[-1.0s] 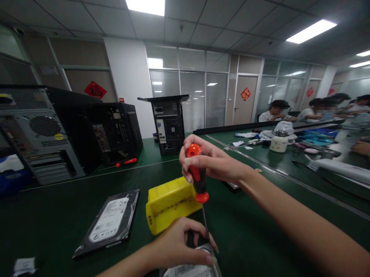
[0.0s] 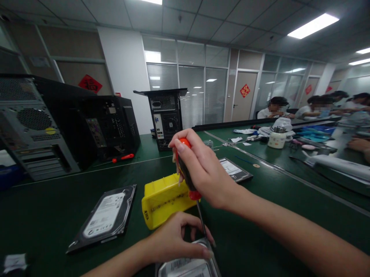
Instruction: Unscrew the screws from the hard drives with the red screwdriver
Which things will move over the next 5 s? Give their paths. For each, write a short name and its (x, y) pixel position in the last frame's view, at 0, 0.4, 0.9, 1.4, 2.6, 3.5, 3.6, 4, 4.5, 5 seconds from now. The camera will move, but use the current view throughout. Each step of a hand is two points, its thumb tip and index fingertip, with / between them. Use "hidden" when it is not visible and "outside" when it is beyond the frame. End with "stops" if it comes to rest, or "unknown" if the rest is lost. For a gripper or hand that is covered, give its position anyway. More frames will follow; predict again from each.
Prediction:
red and black screwdriver: (190, 182) (196, 173) (205, 175) (209, 184) (202, 183) (199, 179) (197, 179) (201, 181) stops
right hand: (178, 144)/(171, 150) (190, 142)/(180, 136) (208, 131)/(196, 139) (221, 147)/(206, 149) (207, 152)/(191, 152) (198, 131)/(183, 150) (197, 137)/(174, 148) (204, 141)/(188, 153) (202, 142)/(196, 148) (197, 139)/(197, 151)

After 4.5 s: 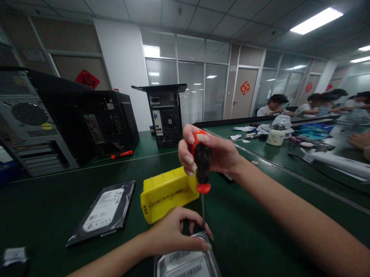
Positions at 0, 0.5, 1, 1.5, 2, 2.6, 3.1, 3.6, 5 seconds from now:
right hand: (201, 135)/(195, 142) (196, 132)/(196, 145) (200, 116)/(192, 145) (206, 131)/(189, 143) (196, 134)/(195, 144) (197, 130)/(190, 142) (199, 135)/(195, 142) (198, 124)/(198, 149) (201, 134)/(197, 141)

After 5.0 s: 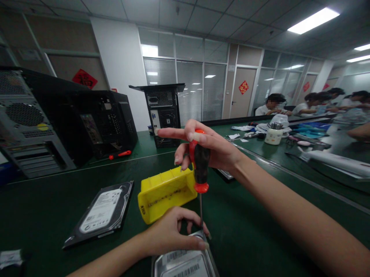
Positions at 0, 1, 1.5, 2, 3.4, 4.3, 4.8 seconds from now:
red and black screwdriver: (201, 172) (195, 173) (194, 173) (197, 174) (197, 178) stops
right hand: (196, 134)/(192, 141) (190, 139)/(183, 143) (192, 126)/(186, 145) (198, 130)/(191, 145) (199, 135)/(187, 154) (193, 131)/(187, 152) (195, 135)/(185, 150)

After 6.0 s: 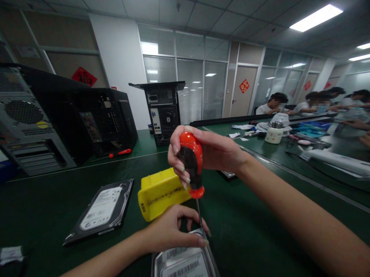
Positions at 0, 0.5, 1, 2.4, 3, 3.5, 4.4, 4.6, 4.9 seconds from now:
red and black screwdriver: (194, 175) (199, 174) (200, 170) (199, 174) (203, 174) (199, 173) (196, 169) stops
right hand: (192, 128)/(183, 152) (187, 144)/(184, 147) (198, 132)/(198, 145) (193, 130)/(189, 152) (198, 144)/(193, 152) (193, 137)/(186, 155) (181, 139)/(179, 143) (187, 130)/(183, 141) (188, 132)/(186, 141)

